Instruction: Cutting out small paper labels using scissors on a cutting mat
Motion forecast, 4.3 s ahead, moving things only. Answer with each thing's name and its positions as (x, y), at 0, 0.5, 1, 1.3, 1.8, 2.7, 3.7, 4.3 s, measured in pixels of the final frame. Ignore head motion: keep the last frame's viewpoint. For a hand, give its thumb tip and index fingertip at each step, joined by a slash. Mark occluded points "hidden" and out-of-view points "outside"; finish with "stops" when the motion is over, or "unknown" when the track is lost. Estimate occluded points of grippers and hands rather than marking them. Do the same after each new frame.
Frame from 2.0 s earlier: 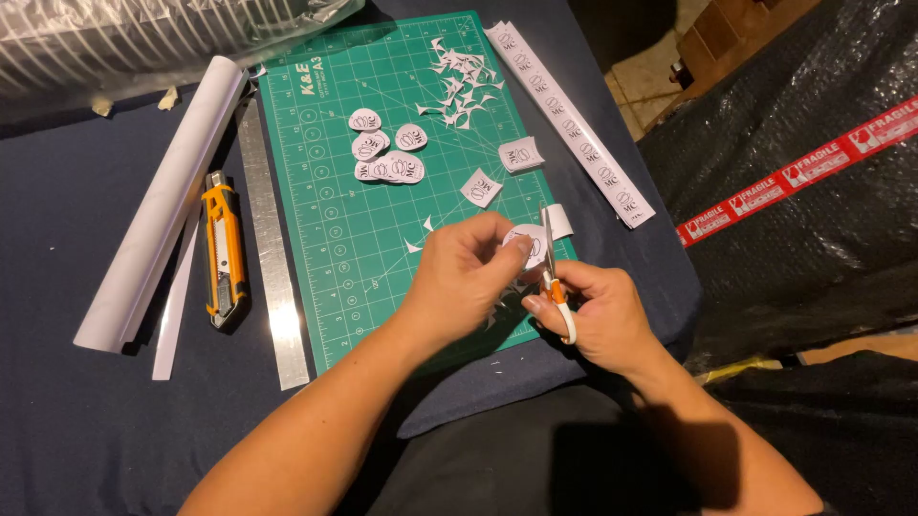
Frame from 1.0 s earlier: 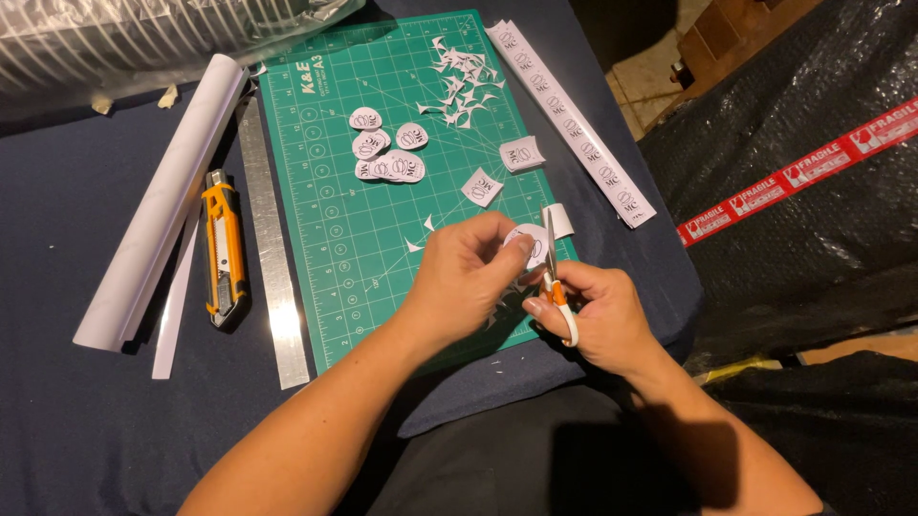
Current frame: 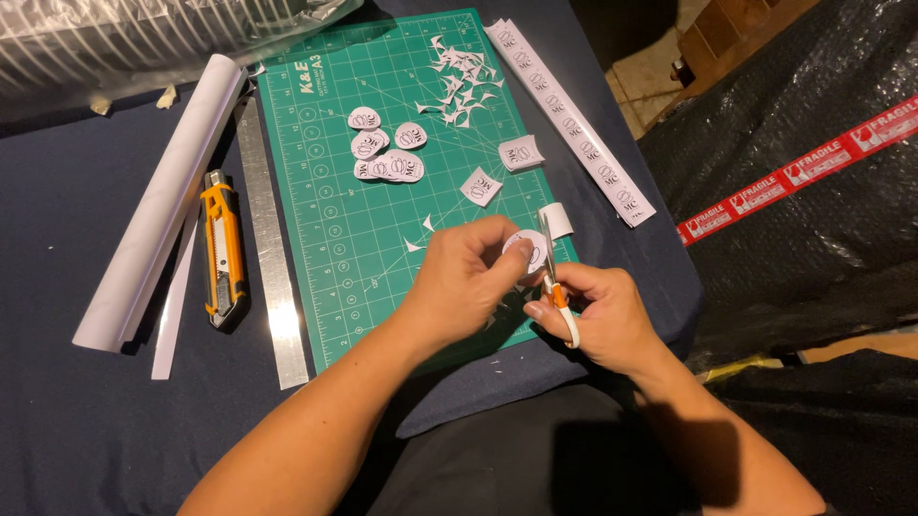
orange and white scissors: (555, 287) (554, 286) (556, 289) (558, 293) (558, 295) (560, 302) (582, 280) (586, 281)
round white paper label: (526, 251) (525, 251) (524, 255) (527, 261) (526, 263) (524, 272) (357, 120) hidden
pile of round paper labels: (384, 149) (384, 149) (384, 149) (384, 149) (384, 149) (384, 149) (384, 149) (430, 166)
left hand: (527, 245)/(526, 264) (526, 243)/(527, 263) (527, 248)/(526, 268) (532, 252)/(533, 272) (524, 256)/(524, 276) (520, 269)/(518, 287) (350, 130)/(342, 114) (434, 184)/(427, 176)
right hand: (528, 309)/(530, 288) (528, 308)/(531, 289) (533, 311)/(534, 290) (538, 317)/(536, 295) (541, 320)/(536, 297) (545, 329)/(538, 306) (556, 310)/(553, 285) (558, 307)/(556, 280)

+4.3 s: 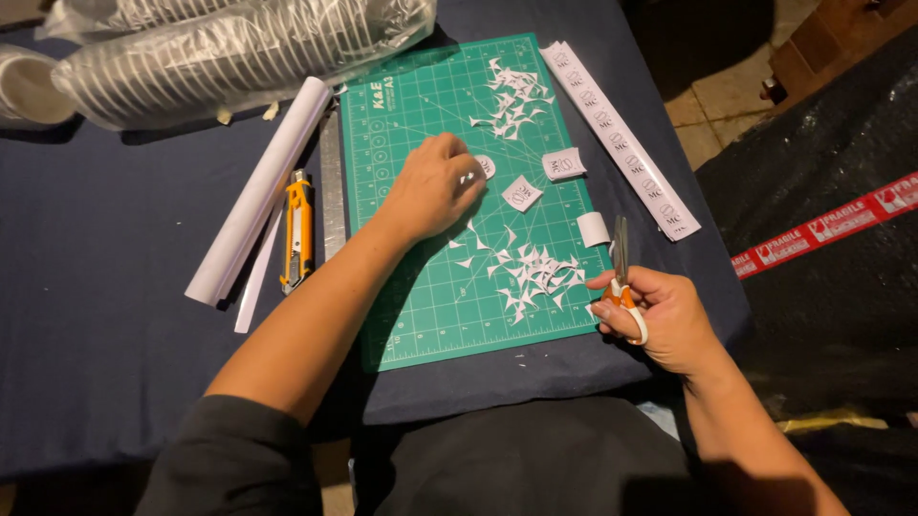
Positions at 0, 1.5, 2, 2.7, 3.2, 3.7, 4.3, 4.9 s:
pile of round paper labels: (478, 169) (424, 190) (439, 181) hidden hidden hidden (92, 291) (92, 291)
left hand: (483, 187)/(477, 180) (426, 192)/(403, 152) (436, 197)/(426, 193) (430, 176)/(421, 179) (352, 167)/(360, 165) (72, 269)/(51, 283) (333, 166)/(338, 169) (549, 165)/(544, 161)
right hand: (592, 309)/(593, 284) (597, 314)/(597, 287) (597, 314)/(597, 287) (595, 314)/(597, 286) (598, 315)/(595, 291) (589, 318)/(588, 293) (596, 303)/(601, 266) (602, 304)/(605, 265)

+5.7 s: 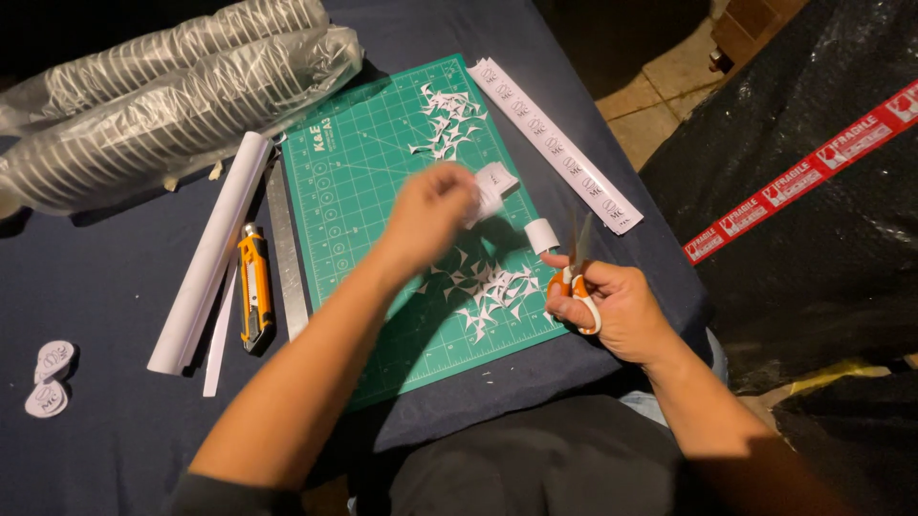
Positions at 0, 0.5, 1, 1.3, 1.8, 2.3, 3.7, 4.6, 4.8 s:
orange and white scissors: (575, 277) (494, 297) (514, 236) (496, 239) (503, 214) (505, 217) (497, 293) stops
square white paper label: (480, 202) (497, 255) (470, 248) (446, 248) (452, 246) (452, 251) (445, 264) (451, 265) (445, 261)
left hand: (474, 196)/(484, 195) (499, 253)/(508, 249) (469, 243)/(467, 242) (441, 244)/(437, 240) (461, 257)/(453, 233) (462, 258)/(464, 261) (457, 265)/(458, 274) (460, 266)/(462, 277) (450, 259)/(454, 269)
right hand: (552, 303)/(549, 268) (487, 329)/(479, 313) (474, 259)/(495, 219) (459, 263)/(480, 219) (469, 245)/(486, 204) (474, 244)/(489, 207) (478, 317)/(477, 300) (478, 315)/(478, 307) (478, 317)/(480, 309)

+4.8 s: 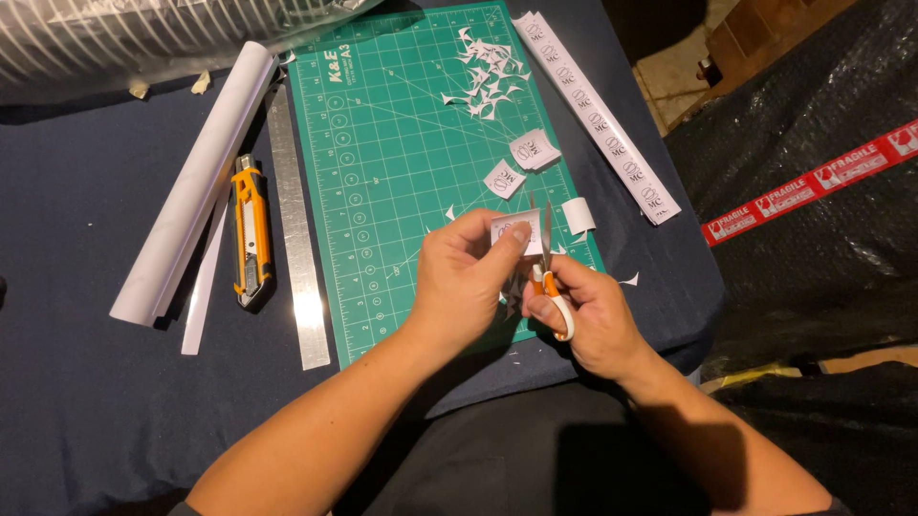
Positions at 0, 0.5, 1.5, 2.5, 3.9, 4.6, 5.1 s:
left hand: (523, 231)/(527, 243) (522, 230)/(525, 243) (529, 233)/(532, 249) (523, 233)/(531, 237) (534, 243)/(537, 242) (530, 255)/(532, 257) (523, 240)/(527, 245)
right hand: (525, 298)/(523, 289) (518, 298)/(515, 288) (521, 292)/(517, 284) (520, 292)/(516, 270) (529, 300)/(525, 275) stops

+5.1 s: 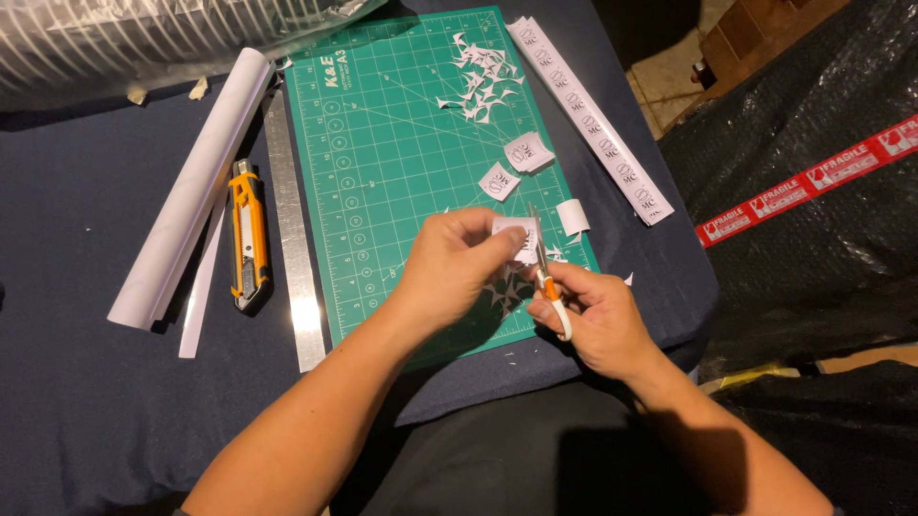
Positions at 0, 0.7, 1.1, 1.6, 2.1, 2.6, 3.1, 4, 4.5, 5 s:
left hand: (517, 241)/(522, 246) (517, 242)/(525, 250) (522, 241)/(525, 250) (518, 241)/(519, 253) (524, 242)/(525, 255) (529, 244)/(529, 266) (522, 251)/(522, 268) stops

